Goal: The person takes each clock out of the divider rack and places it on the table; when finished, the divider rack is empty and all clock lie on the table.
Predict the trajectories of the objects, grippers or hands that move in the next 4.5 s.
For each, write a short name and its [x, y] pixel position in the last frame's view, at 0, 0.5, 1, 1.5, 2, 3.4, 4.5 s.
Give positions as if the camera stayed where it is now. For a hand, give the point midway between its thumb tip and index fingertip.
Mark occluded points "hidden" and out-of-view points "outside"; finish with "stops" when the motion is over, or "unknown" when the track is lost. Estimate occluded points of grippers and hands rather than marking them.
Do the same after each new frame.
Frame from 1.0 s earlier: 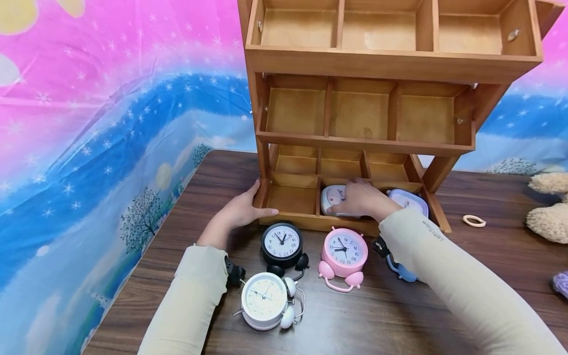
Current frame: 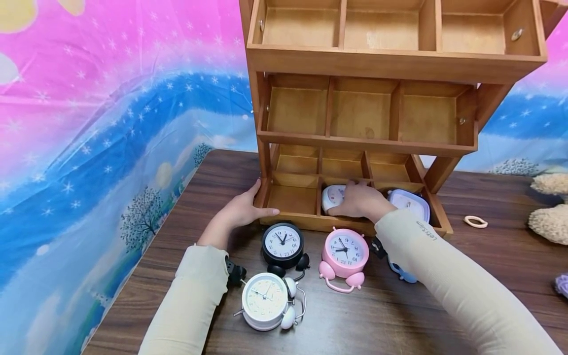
light blue and white square clock: [342, 199] [344, 193] [348, 209] [347, 266] [342, 300] [348, 300] [350, 304]
right hand: [332, 198] [333, 192] [339, 208] [335, 260] [330, 296] [335, 297] [345, 257]

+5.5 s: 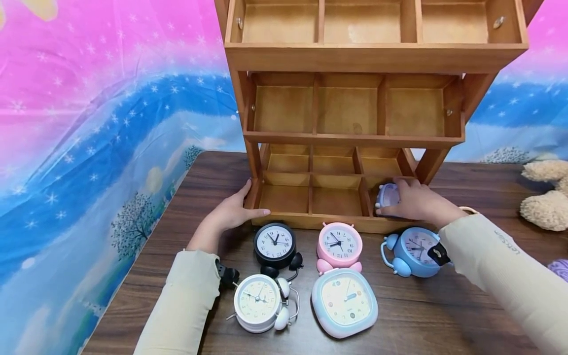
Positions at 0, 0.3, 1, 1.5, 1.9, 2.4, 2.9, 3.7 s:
lavender square alarm clock: [397, 199] [396, 199] [394, 199] [398, 194] [405, 206] [412, 249] [417, 280] [419, 297]
right hand: [375, 194] [373, 197] [370, 191] [374, 184] [380, 198] [385, 239] [390, 272] [390, 291]

